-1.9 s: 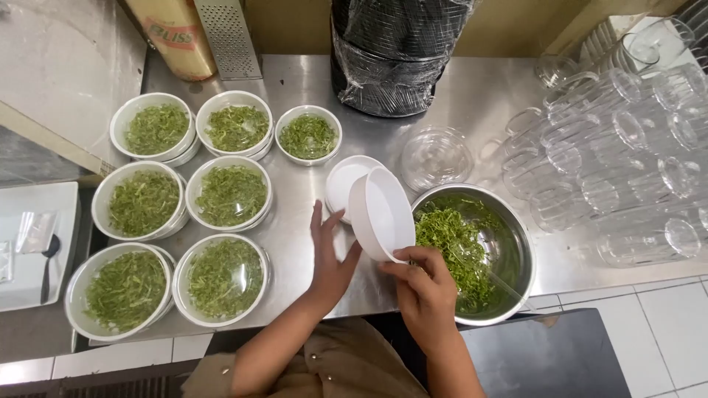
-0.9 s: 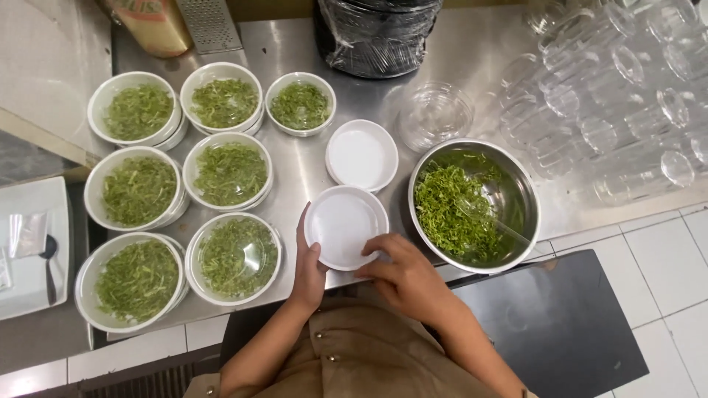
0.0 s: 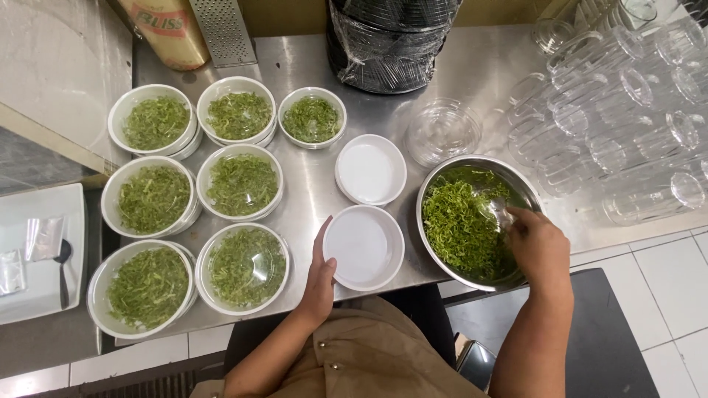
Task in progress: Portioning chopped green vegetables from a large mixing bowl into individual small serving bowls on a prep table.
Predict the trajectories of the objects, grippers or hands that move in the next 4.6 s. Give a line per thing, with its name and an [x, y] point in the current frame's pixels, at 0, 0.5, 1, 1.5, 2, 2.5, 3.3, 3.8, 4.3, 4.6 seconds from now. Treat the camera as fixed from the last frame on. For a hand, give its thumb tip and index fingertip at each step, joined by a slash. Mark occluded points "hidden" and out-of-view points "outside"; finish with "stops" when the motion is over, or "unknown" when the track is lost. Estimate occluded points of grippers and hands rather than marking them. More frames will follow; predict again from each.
white serving bowl: [363, 248] [349, 243] [349, 257] [354, 278] [361, 279] [357, 283] [361, 286] [358, 284] [354, 279] [348, 275]
steel mixing bowl of chopped greens: [479, 222] [459, 231] [448, 237] [439, 237] [439, 237] [439, 237] [430, 243] [425, 244] stops
clear plastic spoon: [498, 216] [472, 217] [457, 215] [451, 210] [445, 216] [419, 224] hidden hidden hidden [433, 223]
left hand: [327, 255]/[323, 218] [315, 258]/[305, 218] [313, 267]/[316, 229] [312, 272]/[327, 238] [318, 270]/[335, 238] [313, 273]/[332, 241] [318, 280]/[335, 243] [315, 278]/[332, 243] [312, 269]/[331, 240] [303, 270]/[323, 247]
right hand: [512, 231]/[507, 215] [484, 234]/[478, 217] [473, 232]/[468, 211] [466, 224]/[458, 204] [456, 228]/[444, 210] [398, 235]/[420, 224] [443, 242]/[421, 219] [386, 238]/[406, 228] [438, 234]/[436, 214] [432, 223]/[436, 215]

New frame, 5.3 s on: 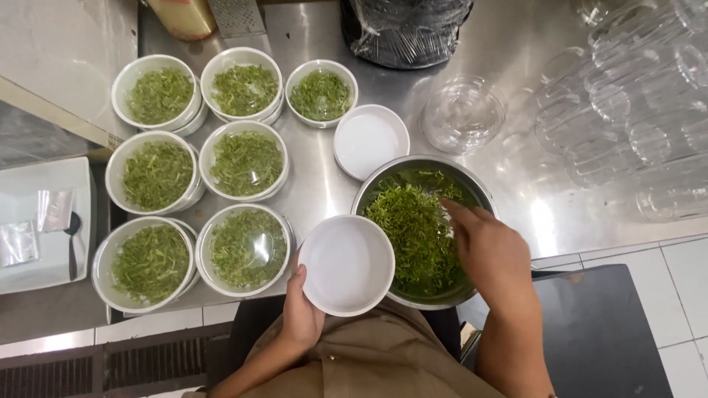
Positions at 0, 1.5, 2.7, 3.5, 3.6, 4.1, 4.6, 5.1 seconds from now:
white serving bowl: [346, 265] [359, 229] [381, 230] [367, 241] [366, 240] [367, 243] [369, 245] [361, 233]
clear plastic spoon: [446, 220] hidden hidden hidden hidden hidden hidden [475, 214]
left hand: [301, 267]/[312, 241] [320, 251]/[310, 213] [341, 255]/[332, 210] [324, 263]/[319, 219] [323, 263]/[320, 219] [322, 264]/[321, 220] [325, 267]/[322, 221] [333, 264]/[311, 217]
right hand: [460, 224]/[445, 201] [458, 284]/[417, 275] [435, 231]/[457, 221] [447, 230]/[457, 212] [449, 223]/[474, 208] [425, 229]/[451, 221] [444, 230]/[452, 217] [466, 222]/[477, 211]

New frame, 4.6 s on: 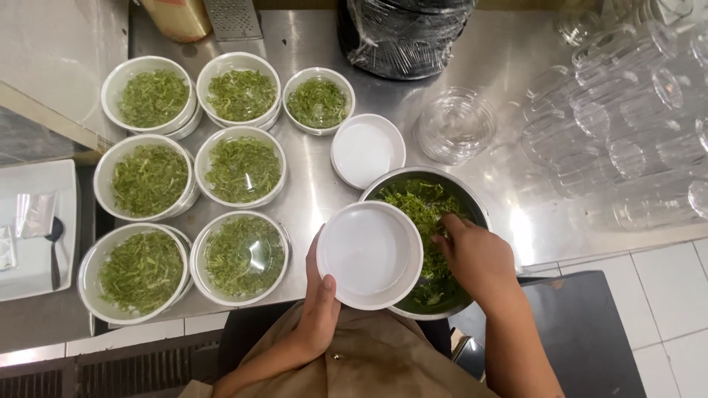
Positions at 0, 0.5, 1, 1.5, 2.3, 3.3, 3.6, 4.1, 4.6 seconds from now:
clear plastic spoon: hidden [470, 224] [415, 251] [395, 263] [367, 256] [471, 226] hidden hidden hidden
left hand: [327, 277]/[321, 230] [336, 274]/[311, 226] [353, 281]/[331, 227] [347, 277]/[330, 228] [344, 279]/[328, 229] [345, 270]/[327, 226] stops
right hand: [439, 238]/[446, 226] [462, 232]/[472, 221] [417, 259]/[418, 238] [423, 272]/[399, 251] [380, 260]/[372, 245] [480, 241]/[470, 212] [435, 243]/[437, 235] [432, 238]/[461, 239] [429, 240]/[448, 224]

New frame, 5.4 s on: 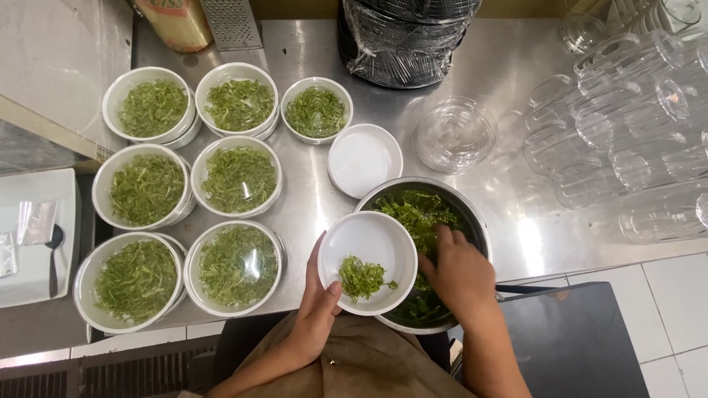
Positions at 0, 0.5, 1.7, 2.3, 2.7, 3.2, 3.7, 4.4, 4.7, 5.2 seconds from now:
white serving bowl: [367, 263] [367, 263] [356, 256] [352, 258] [354, 264] [367, 275] [364, 274] [363, 273] [362, 272] [359, 267]
left hand: [336, 281]/[322, 237] [335, 282]/[321, 237] [327, 281]/[311, 234] [324, 286]/[303, 237] [322, 289]/[309, 239] [334, 296]/[323, 244] [330, 295]/[318, 244] [330, 294]/[319, 243] [328, 292]/[317, 243] [328, 289]/[313, 241]
right hand: [418, 256]/[437, 231] [430, 249]/[440, 232] [438, 236]/[457, 230] [414, 227]/[439, 225] [436, 248]/[442, 232] [438, 241]/[448, 230] [419, 257]/[428, 241] [439, 248]/[441, 241] [442, 246]/[443, 235] [465, 244]/[462, 232]

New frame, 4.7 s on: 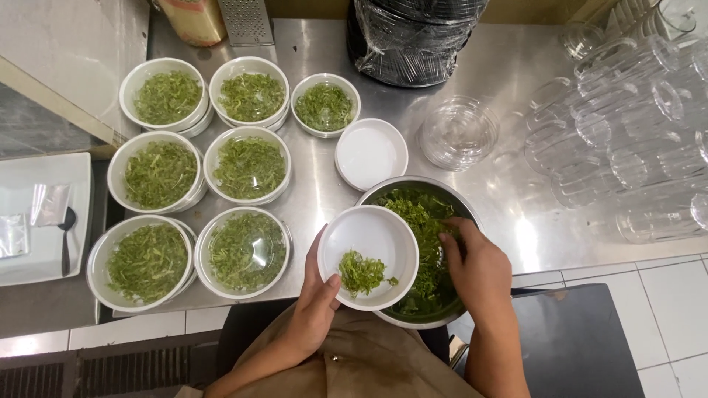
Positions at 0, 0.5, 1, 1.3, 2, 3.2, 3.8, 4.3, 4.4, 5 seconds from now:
clear plastic spoon: hidden [467, 229] [464, 247] [399, 244] [372, 243] [411, 244] [434, 245] [436, 252] [405, 269] [388, 250]
left hand: [336, 274]/[325, 230] [335, 271]/[321, 228] [350, 268]/[336, 225] [347, 268]/[341, 226] [342, 275]/[334, 229] stops
right hand: [445, 236]/[446, 227] [468, 234]/[465, 223] [479, 245]/[476, 228] [414, 248]/[408, 228] [400, 252]/[378, 228] [427, 256]/[403, 230] [418, 256]/[413, 234] [416, 262]/[409, 236] [417, 277]/[383, 243] [407, 264]/[380, 229]

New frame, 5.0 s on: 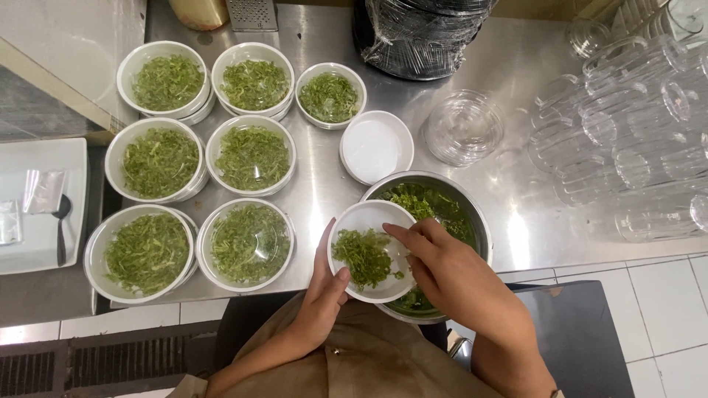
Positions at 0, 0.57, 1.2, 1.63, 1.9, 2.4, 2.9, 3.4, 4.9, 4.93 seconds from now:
clear plastic spoon: [394, 245] [376, 243] [388, 243] [376, 260] [376, 258] [387, 240] [431, 237] hidden hidden hidden
right hand: [413, 260]/[386, 225] [402, 256]/[387, 230] [425, 258]/[401, 235] [426, 272]/[397, 256] [431, 273]/[397, 257] [424, 265]/[401, 236] [443, 255]/[428, 231] [428, 248]/[427, 237] [423, 255]/[426, 239] [424, 254]/[424, 238]

